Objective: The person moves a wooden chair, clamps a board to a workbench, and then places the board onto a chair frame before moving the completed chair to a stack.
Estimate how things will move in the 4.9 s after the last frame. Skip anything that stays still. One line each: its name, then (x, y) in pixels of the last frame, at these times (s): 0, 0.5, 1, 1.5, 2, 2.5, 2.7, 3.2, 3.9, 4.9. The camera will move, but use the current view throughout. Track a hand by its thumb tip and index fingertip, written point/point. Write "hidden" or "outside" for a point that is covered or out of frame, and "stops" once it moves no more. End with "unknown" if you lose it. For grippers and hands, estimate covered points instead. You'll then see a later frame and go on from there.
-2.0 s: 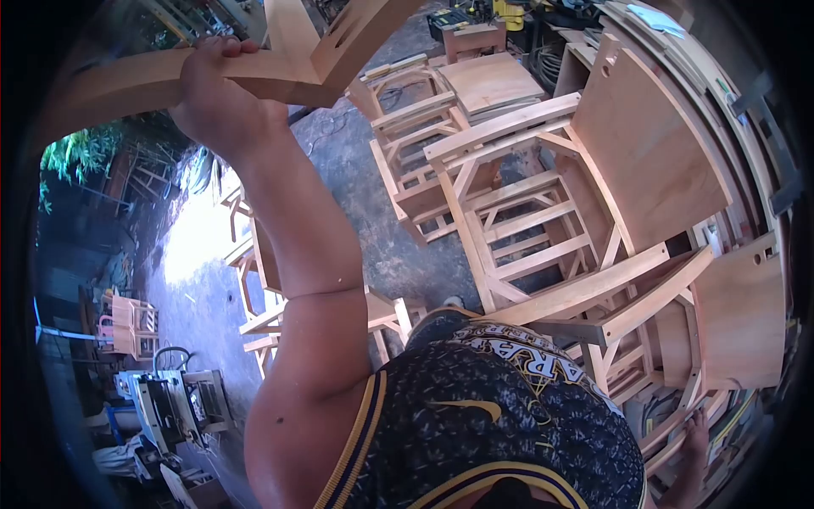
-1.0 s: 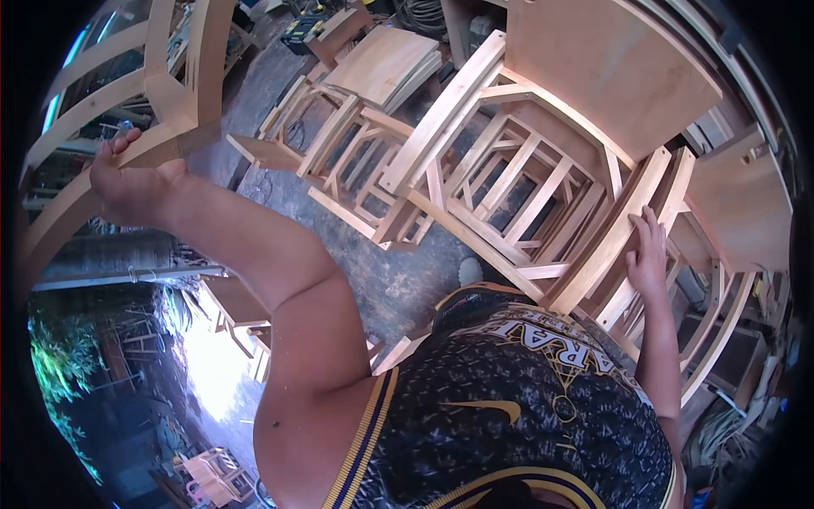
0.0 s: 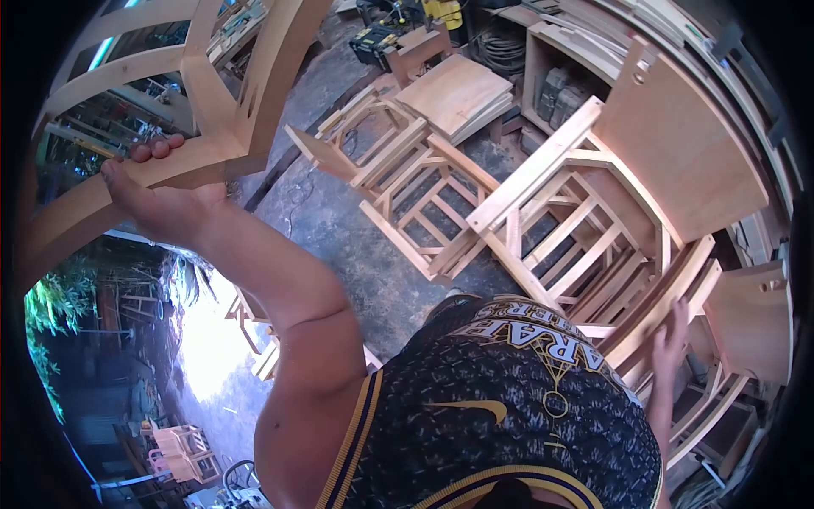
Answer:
wooden chair frame with plywood back: (159, 102) (190, 142) (176, 183) (157, 207) (128, 211) (141, 199) (141, 223) (145, 277) (138, 350) (150, 405)
left hand: (108, 169)/(131, 160) (105, 199)/(113, 188) (99, 259)/(110, 245) (113, 256)/(123, 243) (145, 234)/(150, 235) (162, 224)/(163, 227) (164, 242)/(167, 245) (161, 277)/(164, 278) (148, 347)/(151, 348) (161, 417)/(163, 418)

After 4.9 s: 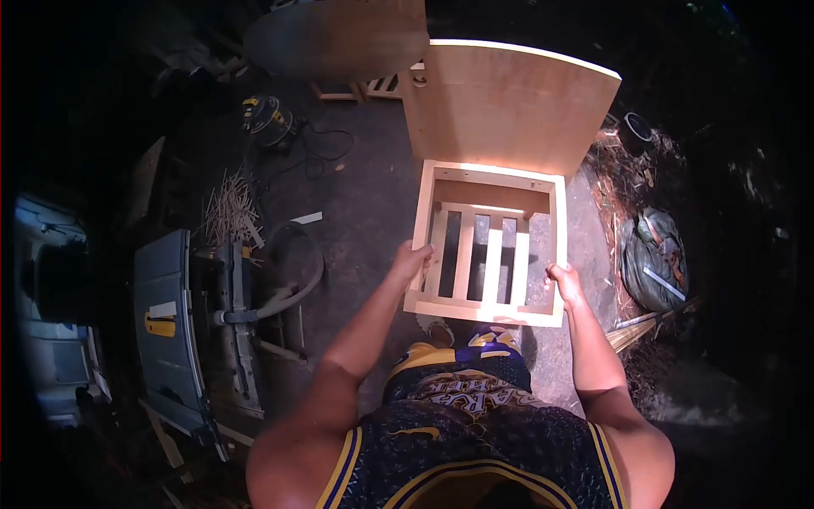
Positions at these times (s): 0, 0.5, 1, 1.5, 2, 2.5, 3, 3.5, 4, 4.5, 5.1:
wooden chair frame with plywood back: (493, 191) (470, 173) (459, 180) (472, 180) (472, 179) (466, 165) (463, 150) stops
left hand: (435, 245)/(430, 250) (430, 171)/(425, 172) (412, 173)/(410, 172) (403, 184)/(401, 180) (335, 209)/(337, 208) (326, 234)/(328, 220) (314, 313)/(309, 307) (313, 442)/(313, 443) (377, 470)/(384, 470) outside (261, 502)/(262, 498)
right hand: (550, 266)/(549, 270) (502, 197)/(502, 197) (474, 199)/(476, 199) (475, 207)/(489, 211) (451, 220)/(473, 219) (458, 221)/(463, 221) (456, 206)/(457, 203) (300, 297)/(298, 291) (253, 440)/(256, 436) (254, 465)/(253, 458) (305, 426)/(313, 417)

